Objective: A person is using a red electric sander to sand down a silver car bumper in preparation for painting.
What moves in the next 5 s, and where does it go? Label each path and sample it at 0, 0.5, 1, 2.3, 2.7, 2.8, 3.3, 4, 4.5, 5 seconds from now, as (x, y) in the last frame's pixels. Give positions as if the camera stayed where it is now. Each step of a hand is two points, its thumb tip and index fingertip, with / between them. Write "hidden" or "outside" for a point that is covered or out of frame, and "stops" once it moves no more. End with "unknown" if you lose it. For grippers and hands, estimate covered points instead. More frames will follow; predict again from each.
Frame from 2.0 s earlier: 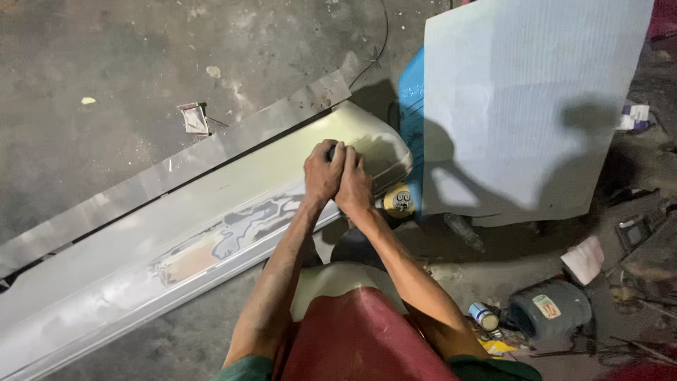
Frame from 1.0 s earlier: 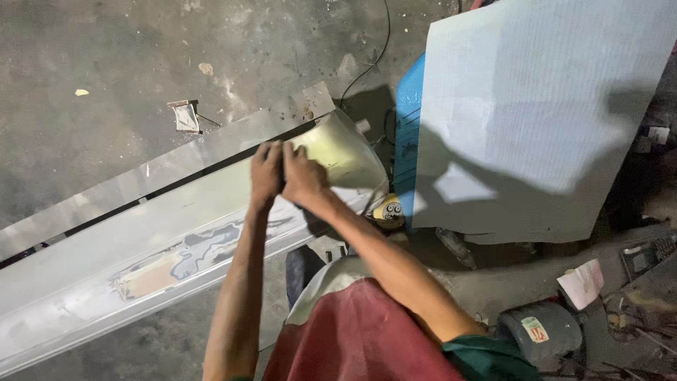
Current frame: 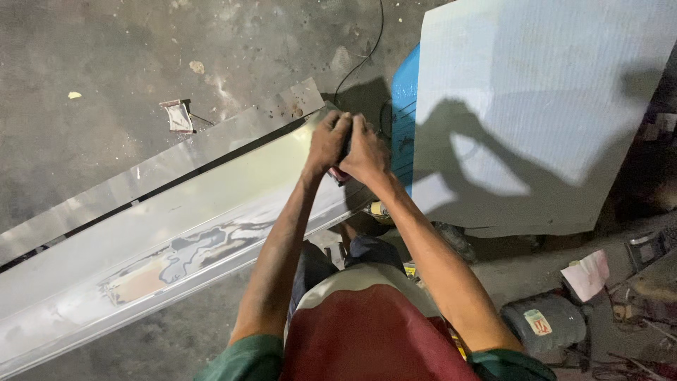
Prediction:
red and black electric sander: (345, 142) (256, 185) (286, 165) (186, 199) (206, 193) (231, 180) (292, 153) (178, 207) (127, 228) (179, 212)
left hand: (349, 114)/(351, 118) (250, 160)/(256, 163) (285, 152)/(284, 149) (183, 183)/(192, 181) (209, 178)/(211, 176) (234, 167)/(235, 165) (290, 125)/(295, 129) (168, 190)/(178, 189) (122, 215)/(133, 212) (165, 194)/(178, 190)
right hand: (343, 158)/(353, 121) (268, 202)/(260, 165) (295, 192)/(290, 150) (195, 216)/(186, 185) (215, 215)/(208, 179) (237, 204)/(234, 166) (296, 167)/(294, 137) (190, 222)/(178, 190) (139, 247)/(122, 214) (186, 229)/(177, 193)

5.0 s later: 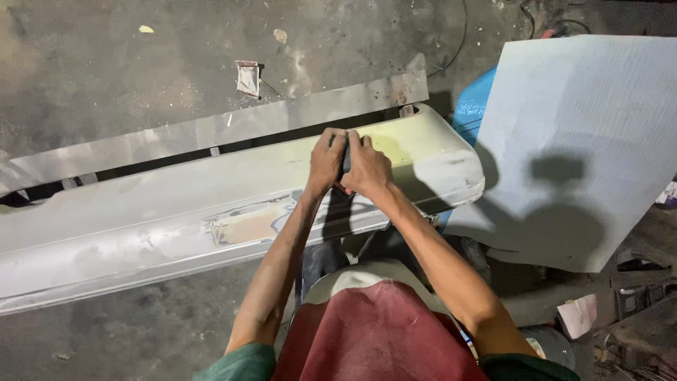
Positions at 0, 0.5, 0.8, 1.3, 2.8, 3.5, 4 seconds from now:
red and black electric sander: (346, 158) (278, 171) (285, 177) (357, 172) (277, 176) (339, 187) (234, 195)
left hand: (342, 137)/(347, 137) (266, 150)/(274, 151) (274, 163)/(277, 158) (344, 160)/(345, 158) (271, 165)/(269, 165) (327, 174)/(328, 171) (216, 181)/(222, 176)
right hand: (351, 176)/(350, 139) (294, 186)/(277, 150) (301, 188)/(277, 160) (367, 186)/(346, 154) (282, 195)/(268, 160) (344, 203)/(329, 173) (238, 208)/(229, 177)

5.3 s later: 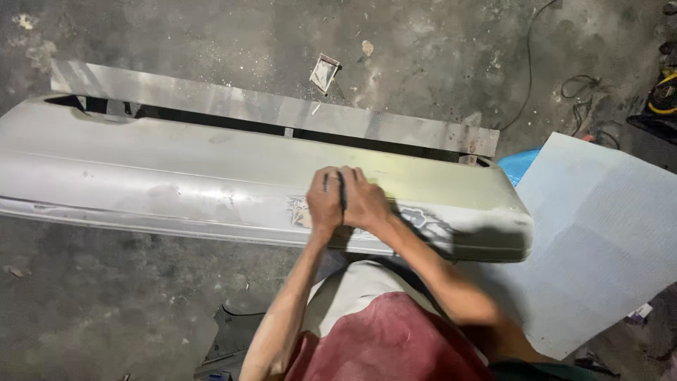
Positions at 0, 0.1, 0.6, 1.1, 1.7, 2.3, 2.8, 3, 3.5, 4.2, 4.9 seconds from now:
red and black electric sander: (340, 192) (324, 188) (363, 186) (460, 204) (384, 210) (337, 197) (436, 220) (441, 224) (349, 212) (320, 208) (444, 219)
left hand: (333, 175)/(337, 170) (318, 174)/(323, 170) (357, 165)/(361, 163) (460, 190)/(459, 186) (380, 194)/(383, 190) (329, 178)/(336, 173) (438, 207)/(440, 203) (445, 212)/(447, 210) (343, 200)/(347, 194) (310, 196)/(318, 189) (449, 206)/(452, 203)
right hand: (335, 212)/(340, 175) (325, 204)/(327, 173) (364, 206)/(367, 173) (456, 220)/(463, 189) (380, 225)/(383, 188) (341, 213)/(340, 173) (431, 235)/(435, 199) (435, 233)/(440, 202) (352, 227)/(348, 189) (326, 224)/(321, 187) (436, 232)/(451, 203)

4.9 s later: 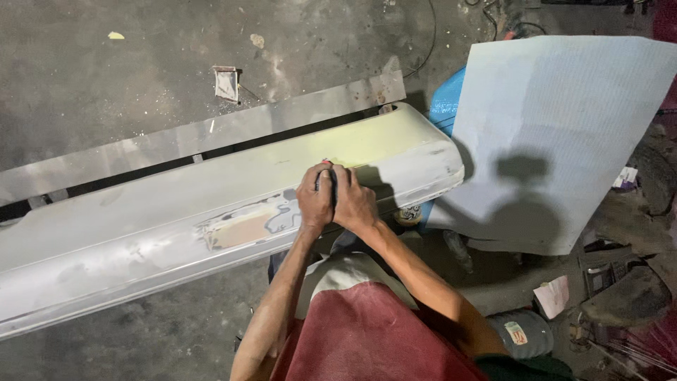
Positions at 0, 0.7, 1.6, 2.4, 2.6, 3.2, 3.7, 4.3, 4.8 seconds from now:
red and black electric sander: (330, 186) (447, 156) (362, 181) (448, 151) (423, 157) (371, 164) (436, 137) (341, 172) (421, 139)
left hand: (325, 173)/(330, 168) (459, 140)/(458, 137) (358, 167)/(362, 163) (455, 132)/(453, 131) (425, 138)/(425, 136) (366, 142)/(369, 140) (435, 115)/(434, 116) (332, 149)/(334, 147) (422, 112)/(417, 116)
right hand: (331, 202)/(333, 167) (437, 167)/(457, 138) (365, 201)/(364, 161) (432, 159)/(456, 130) (410, 171)/(427, 138) (375, 179)/(373, 142) (435, 147)/(440, 119) (355, 188)/(341, 151) (428, 153)/(424, 120)

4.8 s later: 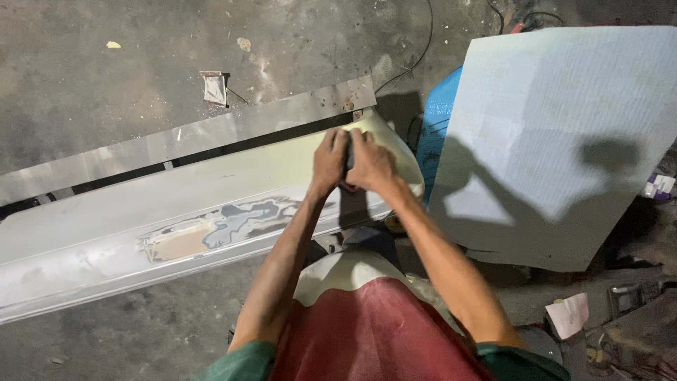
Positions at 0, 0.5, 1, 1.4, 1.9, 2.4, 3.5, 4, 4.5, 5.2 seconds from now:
red and black electric sander: (348, 157) (305, 159) (310, 161) (375, 146) (299, 179) (175, 231) (51, 290) (121, 259) (63, 290) (72, 283)
left hand: (344, 130)/(347, 132) (304, 141)/(306, 140) (306, 154)/(304, 140) (377, 120)/(370, 128) (291, 167)/(287, 169) (154, 209)/(168, 218) outside unknown
right hand: (355, 172)/(352, 136) (314, 176)/(306, 138) (321, 176)/(314, 142) (384, 159)/(380, 130) (308, 196)/(295, 158) (192, 246)/(172, 210) (68, 305)/(31, 277) (126, 278)/(112, 238) (75, 308)/(43, 278) (101, 287)/(101, 278)

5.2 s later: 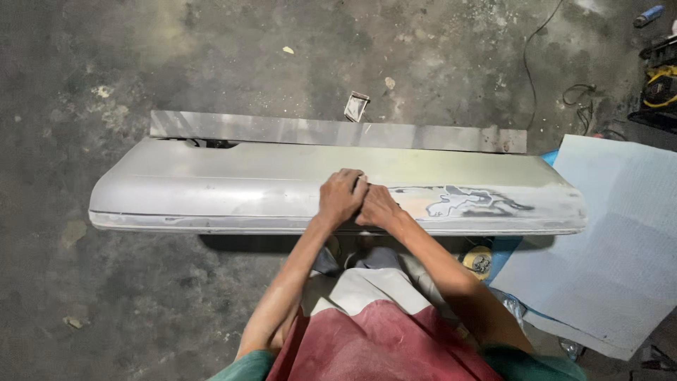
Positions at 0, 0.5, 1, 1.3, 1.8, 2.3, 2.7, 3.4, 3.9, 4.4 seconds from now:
red and black electric sander: (354, 197) (406, 198) (346, 199) (312, 198) (360, 196) (394, 197) (352, 195) (354, 196) (402, 198) (361, 198)
left hand: (366, 180)/(363, 176) (415, 184)/(412, 175) (346, 179)/(352, 178) (312, 177)/(317, 174) (362, 179)/(359, 182) (399, 181)/(391, 185) (356, 178)/(348, 185) (354, 179)/(350, 184) (402, 181)/(394, 185) (363, 182)/(359, 186)
right hand: (352, 213)/(360, 204) (393, 216)/(406, 196) (341, 217)/(350, 193) (315, 215)/(324, 202) (367, 209)/(369, 187) (398, 212)/(401, 180) (358, 210)/(358, 183) (359, 210)/(359, 184) (404, 213)/(406, 185) (368, 213)/(369, 202)

